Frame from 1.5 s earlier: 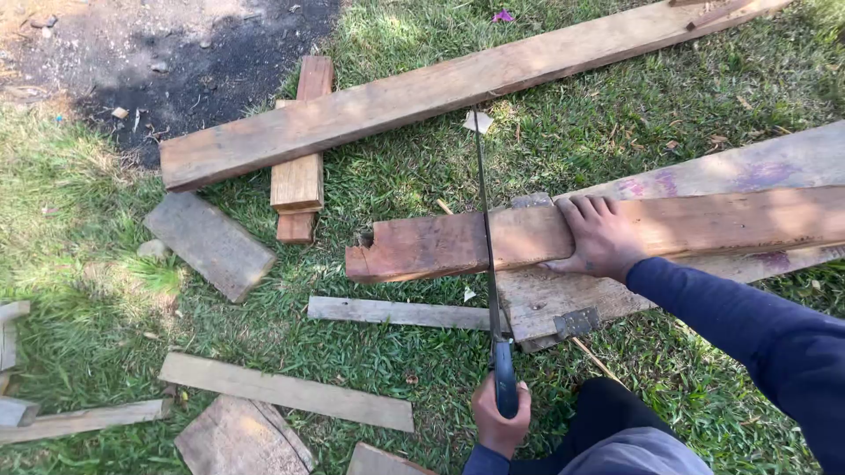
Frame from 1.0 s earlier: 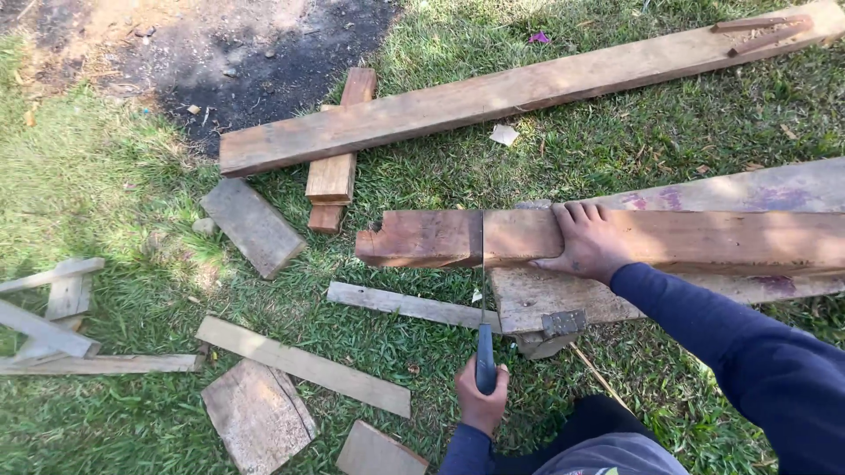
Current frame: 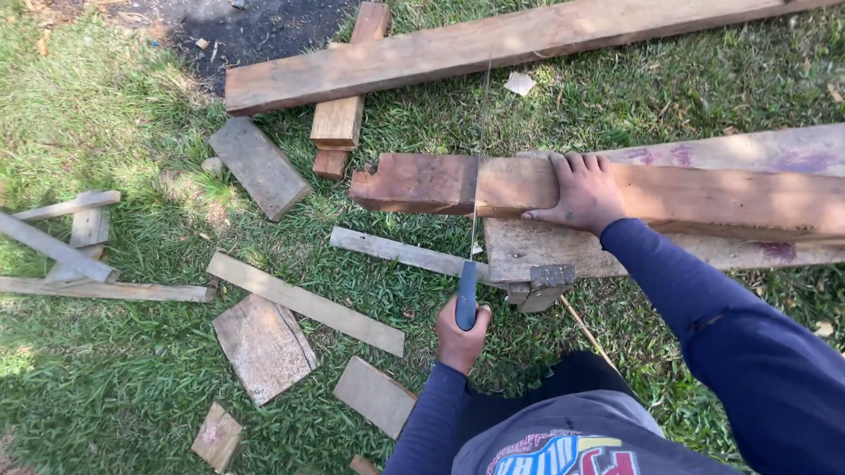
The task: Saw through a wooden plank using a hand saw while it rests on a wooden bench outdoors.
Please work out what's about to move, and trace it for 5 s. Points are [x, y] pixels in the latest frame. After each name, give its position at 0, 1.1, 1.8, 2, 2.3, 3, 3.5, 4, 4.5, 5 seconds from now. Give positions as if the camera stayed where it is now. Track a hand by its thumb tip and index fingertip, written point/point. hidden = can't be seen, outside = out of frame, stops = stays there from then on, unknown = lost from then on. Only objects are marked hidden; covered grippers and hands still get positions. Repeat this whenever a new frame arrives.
hand saw with blue-grey handle: [473, 237] [471, 235] [473, 226] [472, 215] [475, 224] [474, 219] [471, 215] [473, 201] [472, 249] [464, 381]
thick reddish wooden plank with notched end: [602, 194] [613, 188] [588, 188] [590, 183] [597, 190] [606, 191] [604, 195] [598, 193] [587, 207] [584, 207]
left hand: [486, 306]/[476, 311] [483, 311]/[473, 314] [484, 302]/[475, 305] [488, 291]/[477, 295] [490, 269]/[480, 274] [494, 277]/[487, 285] [488, 267]/[479, 275] [497, 258]/[487, 265] [501, 335]/[490, 338] outside
right hand: [528, 221]/[556, 156] [529, 223]/[551, 149] [544, 217]/[546, 147] [549, 215]/[541, 148] [558, 216]/[539, 160] [567, 244]/[555, 170] [572, 231]/[555, 172] [531, 174]/[558, 186] [530, 186]/[556, 194] [529, 187]/[556, 195]

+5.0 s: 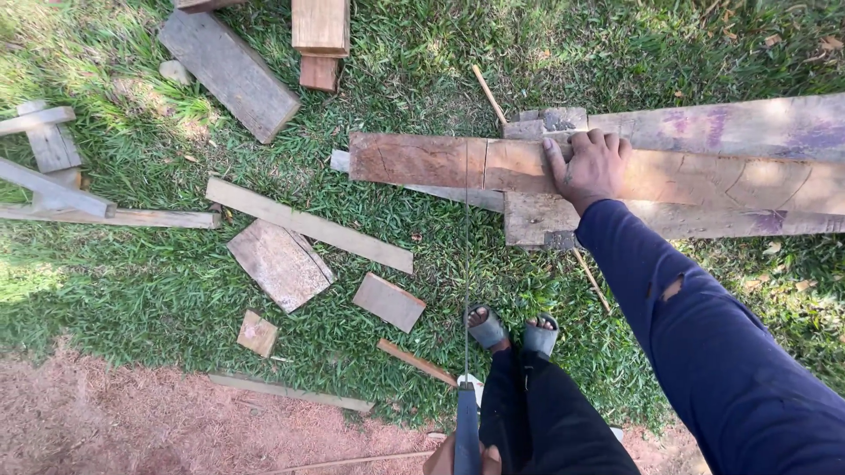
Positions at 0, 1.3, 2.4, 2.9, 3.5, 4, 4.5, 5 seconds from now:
hand saw with blue-grey handle: [466, 323] [474, 321] [484, 268] [479, 291] [481, 292] [477, 318] [484, 252] [485, 209]
left hand: [491, 450]/[476, 447] [486, 437]/[472, 415] [500, 356]/[496, 347] [504, 376]/[495, 353] [506, 375]/[499, 362] [493, 415]/[481, 395] [502, 329]/[493, 337] [503, 261]/[493, 265]
right hand: [546, 144]/[573, 148] [549, 146]/[574, 150] [552, 142]/[584, 144] [523, 185]/[579, 145] [517, 209]/[545, 131] [526, 193]/[537, 124] [526, 194]/[538, 131] [526, 200]/[537, 134]

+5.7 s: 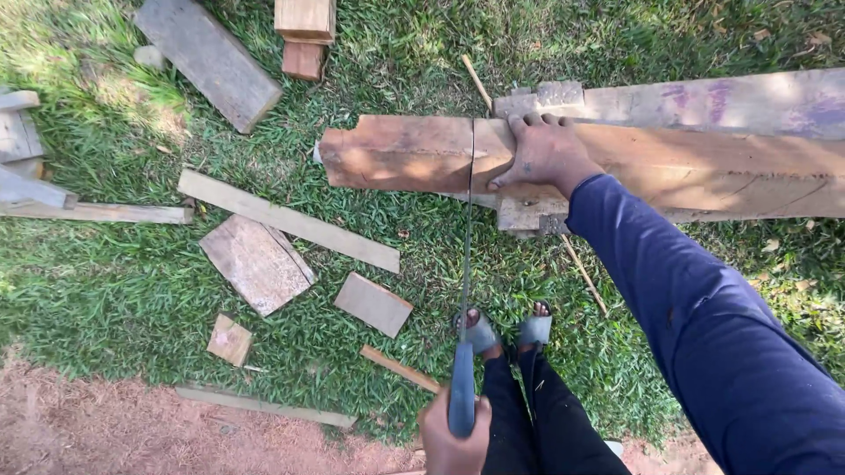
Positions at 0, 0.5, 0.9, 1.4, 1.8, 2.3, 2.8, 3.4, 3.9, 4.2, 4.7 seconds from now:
hand saw with blue-grey handle: [466, 301] [467, 237] [468, 205] [461, 302] [468, 198] [470, 235] [463, 310] [467, 301] [468, 219] [462, 291] [464, 260]
left hand: [482, 404]/[470, 391] [486, 313]/[476, 319] [486, 269]/[477, 275] [479, 393]/[470, 376] [484, 255]/[475, 257] [489, 304]/[480, 308] [478, 403]/[472, 389] [484, 398]/[472, 378] [486, 289]/[473, 296] [479, 389]/[468, 375] [483, 348]/[474, 332]

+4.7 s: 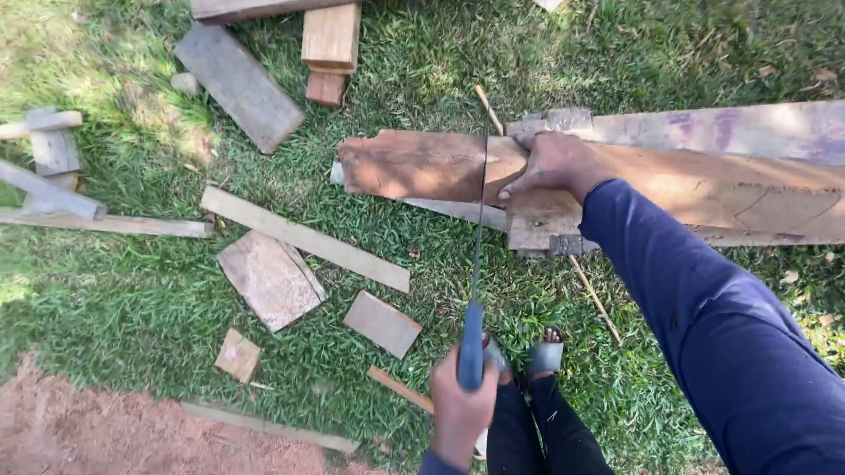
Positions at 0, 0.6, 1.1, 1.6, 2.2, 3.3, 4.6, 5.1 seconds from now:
hand saw with blue-grey handle: [475, 270] [477, 217] [481, 192] [482, 299] [482, 315] [482, 244] [478, 251] [480, 222]
left hand: [492, 359]/[484, 342] [493, 278]/[483, 282] [497, 240]/[487, 246] [504, 404]/[494, 396] [502, 410]/[497, 383] [502, 322]/[493, 324] [495, 328]/[488, 328] [497, 284]/[486, 288]

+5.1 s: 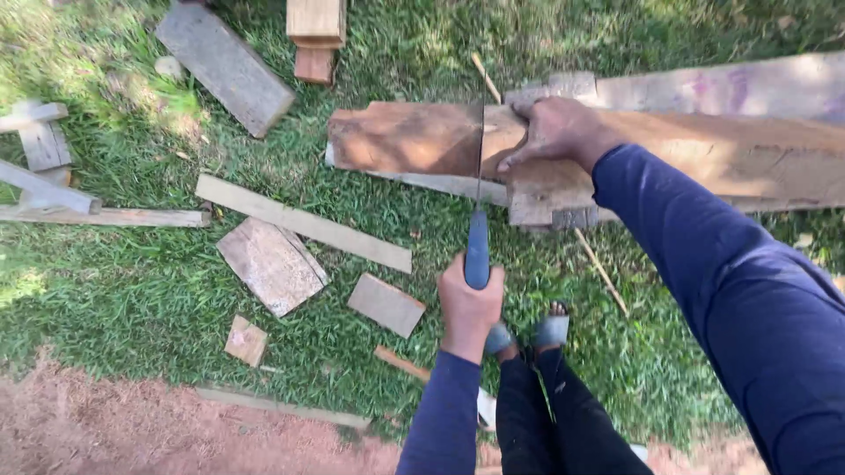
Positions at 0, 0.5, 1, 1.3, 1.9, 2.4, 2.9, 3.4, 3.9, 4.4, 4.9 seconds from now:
hand saw with blue-grey handle: [478, 198] [477, 214] [475, 262] [474, 197] [475, 197] [479, 193] [480, 245] [474, 291] [476, 262] [479, 213] [456, 301]
thick reddish wooden plank with notched end: [591, 146] [594, 147] [594, 146] [593, 138] [595, 141] [597, 147] [595, 147] [596, 148] [596, 147] [598, 153] [609, 180]
left hand: [497, 261]/[486, 266] [495, 279]/[485, 286] [494, 351]/[484, 343] [493, 278]/[482, 282] [495, 270]/[482, 279] [501, 252]/[491, 259] [505, 327]/[498, 329] [493, 382]/[485, 369] [500, 350]/[497, 336] [498, 279]/[490, 281] [489, 396]/[474, 395]
right hand: [507, 172]/[520, 118] [506, 180]/[520, 120] [501, 176]/[516, 107] [503, 170]/[521, 114] [503, 174]/[519, 118] [504, 181]/[514, 109] [503, 182]/[516, 114] [503, 182]/[513, 110] [501, 178]/[513, 111] [502, 193]/[515, 115] [517, 214]/[526, 149]

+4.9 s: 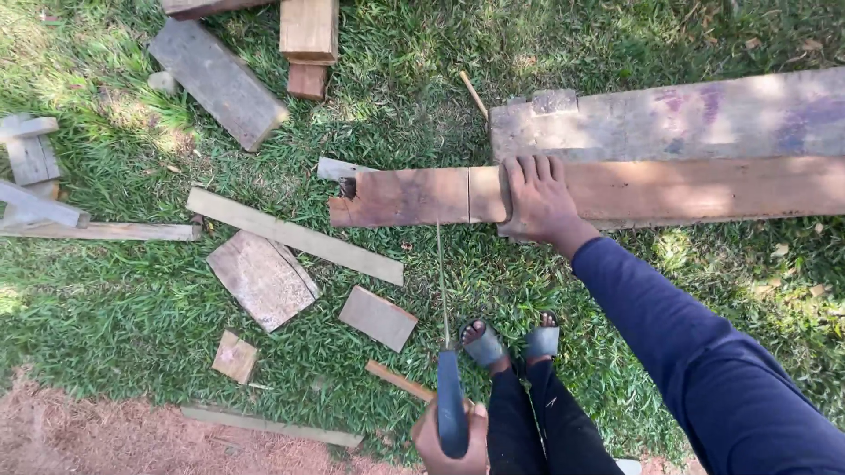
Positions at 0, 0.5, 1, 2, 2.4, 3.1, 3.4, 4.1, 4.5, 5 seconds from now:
hand saw with blue-grey handle: [445, 314] [440, 314] [448, 310] [468, 300] [467, 295] [464, 280] [465, 281] [463, 225] [464, 282] [466, 325]
thick reddish wooden plank with notched end: [591, 193] [585, 195] [585, 198] [579, 169] [572, 164] [566, 164] [564, 160] [571, 162] stops
left hand: [479, 408]/[464, 408] [473, 417]/[457, 417] [477, 413]/[462, 409] [496, 402]/[484, 404] [497, 396]/[485, 390] [496, 367]/[488, 372] [495, 361]/[484, 364] [484, 288]/[474, 292] [488, 363]/[481, 359] [489, 420]/[479, 411]
right hand: [503, 226]/[510, 162] [504, 228]/[513, 184] [507, 229]/[513, 184] [506, 203]/[503, 133] [497, 193]/[494, 123] [495, 203]/[498, 142] [493, 178]/[494, 135] [498, 190]/[504, 137] [498, 181]/[502, 139] [500, 182]/[503, 138]

